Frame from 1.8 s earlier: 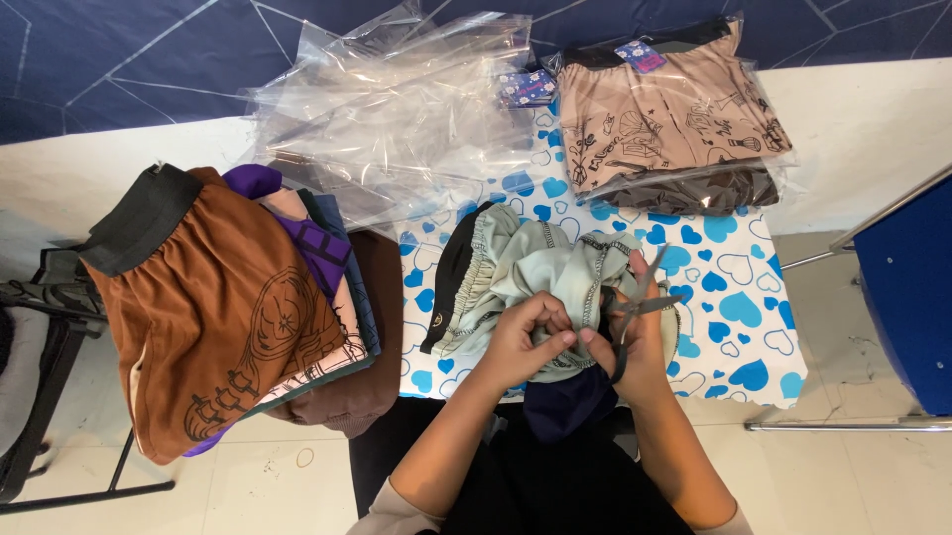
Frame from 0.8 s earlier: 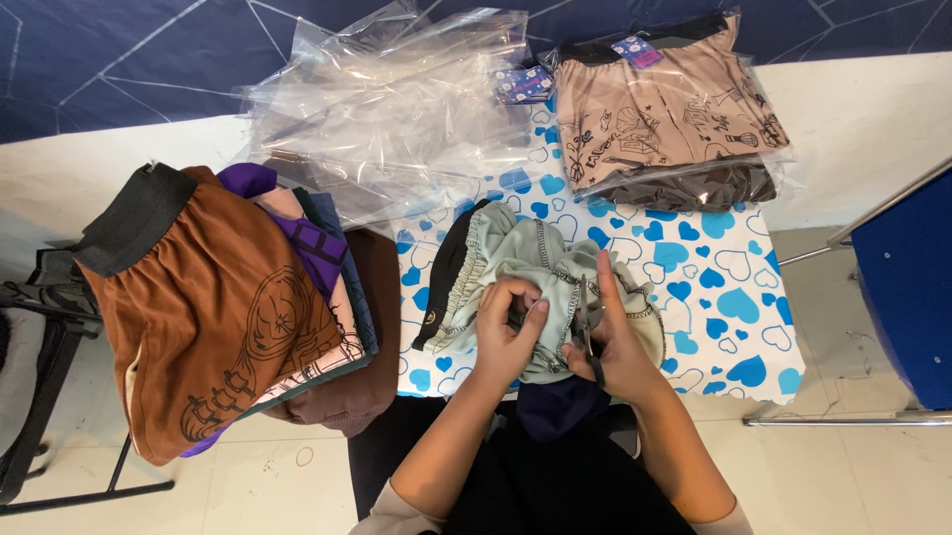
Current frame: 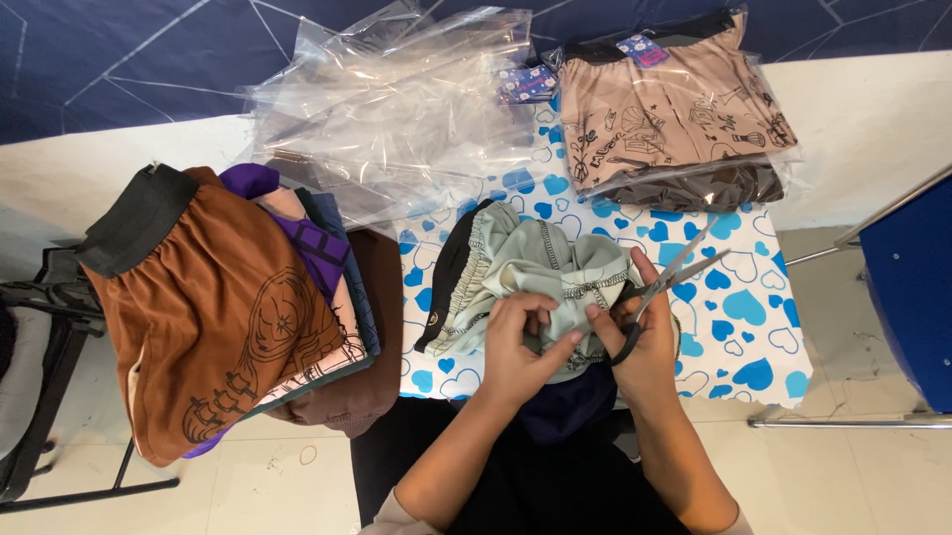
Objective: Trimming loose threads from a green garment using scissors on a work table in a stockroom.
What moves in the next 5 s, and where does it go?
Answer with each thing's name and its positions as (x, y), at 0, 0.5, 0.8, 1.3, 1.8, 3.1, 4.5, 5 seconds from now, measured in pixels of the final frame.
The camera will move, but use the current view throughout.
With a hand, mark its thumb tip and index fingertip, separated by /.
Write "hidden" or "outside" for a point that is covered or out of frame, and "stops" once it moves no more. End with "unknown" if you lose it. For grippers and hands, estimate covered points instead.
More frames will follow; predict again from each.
black-handled scissors: (652, 291) (646, 322) (653, 318) (651, 319) (654, 315) (605, 381) (624, 330) (669, 331)
left hand: (579, 330)/(554, 310) (560, 311)/(556, 310) (555, 310)/(550, 300) (565, 304)/(568, 298) (513, 296)/(517, 294) (542, 347)/(549, 345) (520, 361)/(522, 363) (495, 388)/(493, 389)
right hand: (593, 308)/(637, 253) (582, 325)/(633, 270) (585, 319)/(632, 267) (584, 320)/(630, 267) (593, 325)/(635, 277) (624, 436)/(587, 423) (632, 379)/(593, 368) (679, 391)/(626, 370)

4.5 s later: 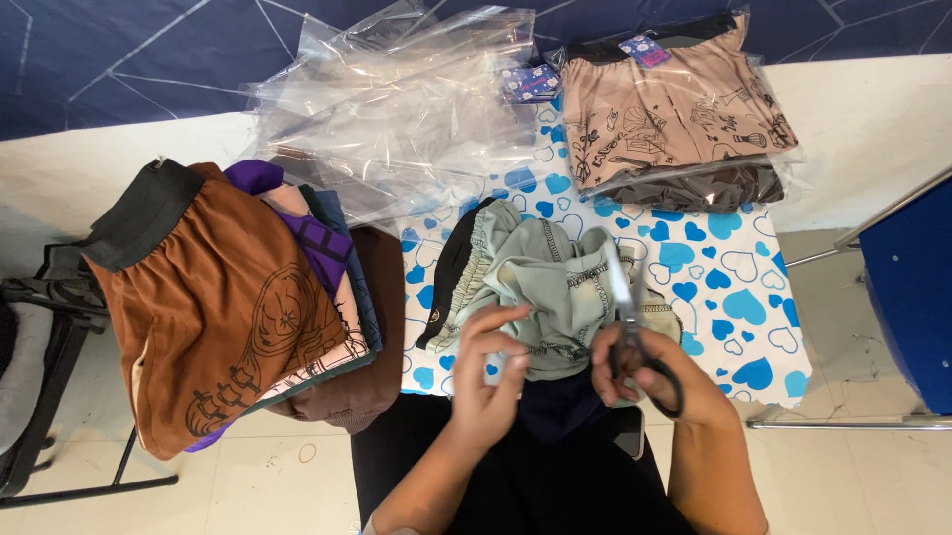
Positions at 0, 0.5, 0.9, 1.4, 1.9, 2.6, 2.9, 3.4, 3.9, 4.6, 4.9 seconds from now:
black-handled scissors: (629, 327) (674, 328) (648, 336) (618, 353) (612, 355) (610, 353) (610, 348) (612, 345) (703, 337) (670, 290) (673, 300)
left hand: (526, 355)/(527, 358) (500, 382)/(498, 383) (399, 348)/(397, 356) (570, 298)/(558, 287) (553, 296)/(557, 296) (561, 332)/(566, 330) (584, 372)/(591, 370) (591, 394)/(598, 390) (94, 501)/(84, 492) (590, 263)/(585, 254) (558, 270)/(562, 289)
right hand: (637, 375)/(597, 365) (684, 387)/(630, 367) (653, 391)/(608, 376) (621, 403)/(592, 391) (617, 406)/(591, 397) (616, 401)/(591, 394) (621, 399)/(589, 389) (624, 401)/(593, 390) (719, 396)/(648, 367) (609, 302)/(637, 282) (610, 309)/(639, 291)

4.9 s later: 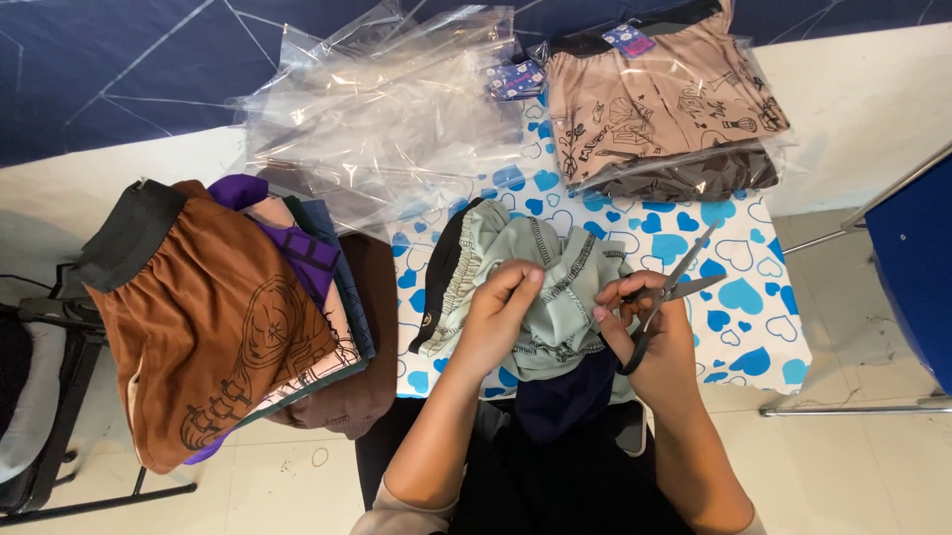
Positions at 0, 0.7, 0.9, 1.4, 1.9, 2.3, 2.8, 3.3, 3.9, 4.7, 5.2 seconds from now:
black-handled scissors: (657, 296) (650, 315) (656, 315) (644, 326) (663, 312) (678, 321) (671, 331) (677, 341) (654, 327) (602, 335) (598, 336)
left hand: (539, 270)/(545, 289) (563, 323)/(559, 320) (561, 324)/(561, 318) (566, 328)/(568, 319) (569, 330)/(572, 318) (566, 329)/(571, 319) (567, 331)/(571, 321) (572, 335)/(573, 324) (554, 317)/(565, 327) (562, 335)/(555, 328) (568, 339)/(556, 334)
right hand: (595, 307)/(622, 288) (584, 314)/(609, 300) (593, 312)/(619, 301) (581, 317)/(613, 306) (589, 315)/(618, 302) (597, 317)/(630, 302) (595, 321)/(628, 306) (601, 323)/(635, 312) (592, 322)/(618, 308) (600, 347)/(609, 317) (607, 346)/(605, 325)

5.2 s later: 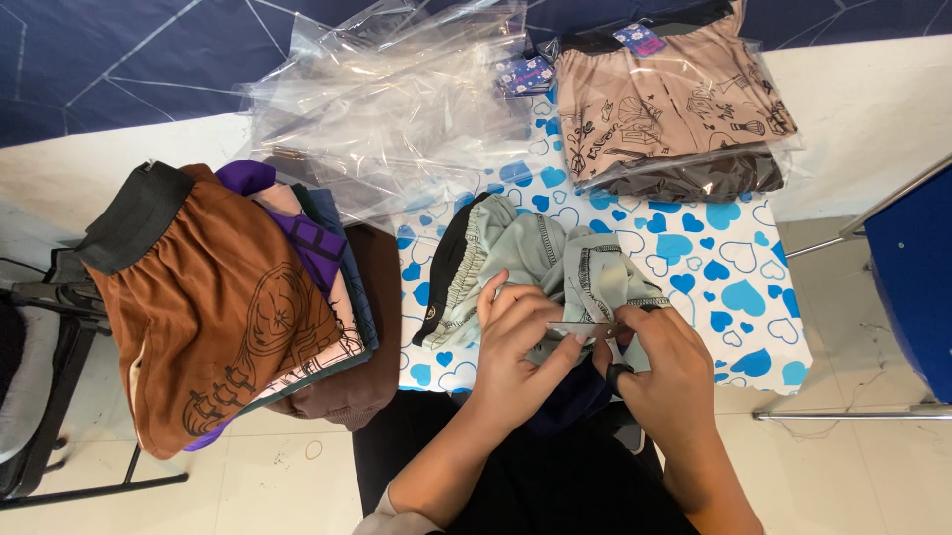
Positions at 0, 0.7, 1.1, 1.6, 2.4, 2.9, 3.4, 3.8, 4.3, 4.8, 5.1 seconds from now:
black-handled scissors: (607, 333) (610, 336) (607, 338) (607, 336) (657, 338) (694, 314) (720, 339) (684, 336) (896, 359) (736, 331) (783, 350)
left hand: (580, 335)/(568, 330) (583, 336)/(568, 331) (578, 335)/(572, 328) (583, 333)/(575, 324) (564, 327)/(578, 321) (562, 343)/(587, 316) (564, 343)/(587, 311) (560, 336)/(578, 300) (555, 331)/(579, 296) (588, 326)/(587, 277) (564, 310)/(564, 301)
right hand: (616, 344)/(615, 322) (612, 342)/(613, 329) (589, 346)/(611, 329) (583, 348)/(614, 329) (597, 339)/(633, 317) (629, 310)/(660, 301) (645, 322)/(684, 312) (615, 346)/(640, 330) (868, 321)/(899, 313) (665, 310)/(705, 310) (696, 323)/(740, 325)

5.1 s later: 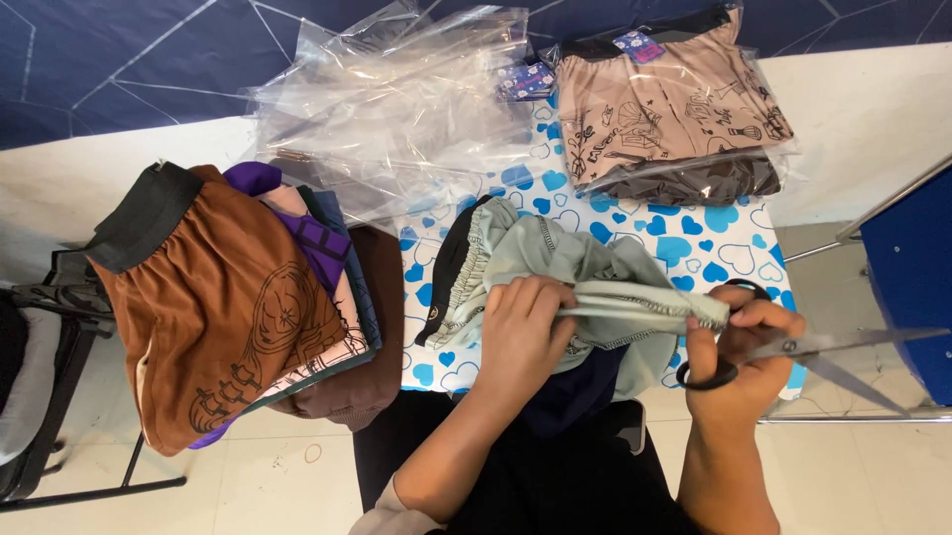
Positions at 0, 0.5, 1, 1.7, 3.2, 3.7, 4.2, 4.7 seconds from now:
black-handled scissors: (781, 348) (689, 356) (667, 314) (682, 325) (705, 329) (709, 368) (680, 355) (689, 351)
left hand: (565, 310)/(566, 301) (525, 295)/(516, 308) (543, 304)/(531, 320) (533, 282)/(529, 291) (601, 352)/(596, 350) (591, 339)/(589, 333) (584, 338)/(585, 334) (585, 339)/(580, 332)
right hand: (696, 322)/(739, 324) (621, 378)/(643, 366) (593, 326)/(626, 327) (607, 342)/(635, 339) (628, 336)/(655, 325) (633, 362)/(668, 344) (613, 348)/(639, 337) (621, 345)/(648, 332)

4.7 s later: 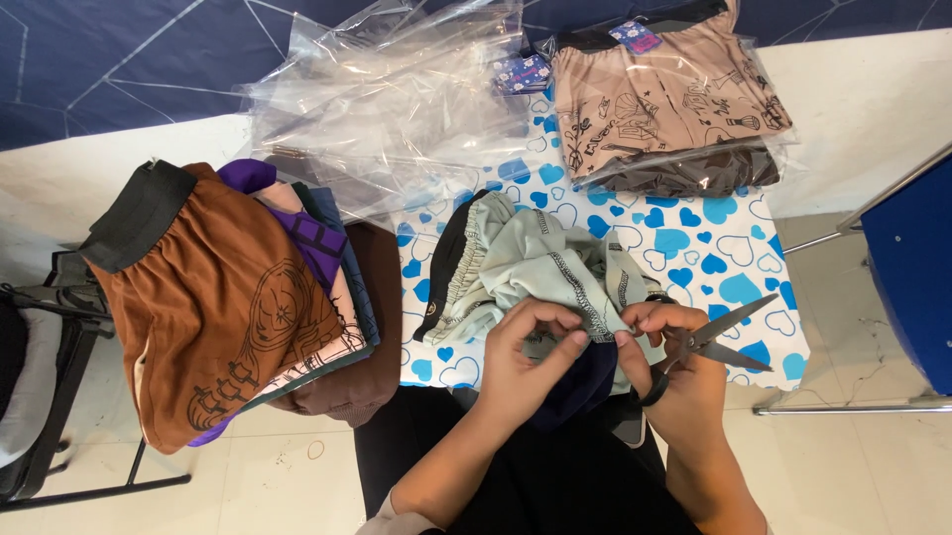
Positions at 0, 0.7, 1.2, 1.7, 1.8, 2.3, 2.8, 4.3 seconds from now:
black-handled scissors: (687, 343) (679, 344) (663, 397) (632, 381) (632, 382) (629, 395) (623, 397) (663, 364)
left hand: (582, 332)/(578, 325) (584, 334)/(582, 331) (573, 327)/(573, 321) (598, 343)/(595, 316) (599, 343)/(592, 324) (584, 331)/(585, 331) (575, 326)/(577, 324) (414, 328)/(434, 332)
right hand: (619, 338)/(646, 324) (611, 347)/(636, 329) (642, 443)/(622, 421) (628, 433)/(608, 422) (631, 433)/(610, 424) (625, 444)/(610, 441) (614, 442)/(610, 446) (648, 416)/(621, 392)

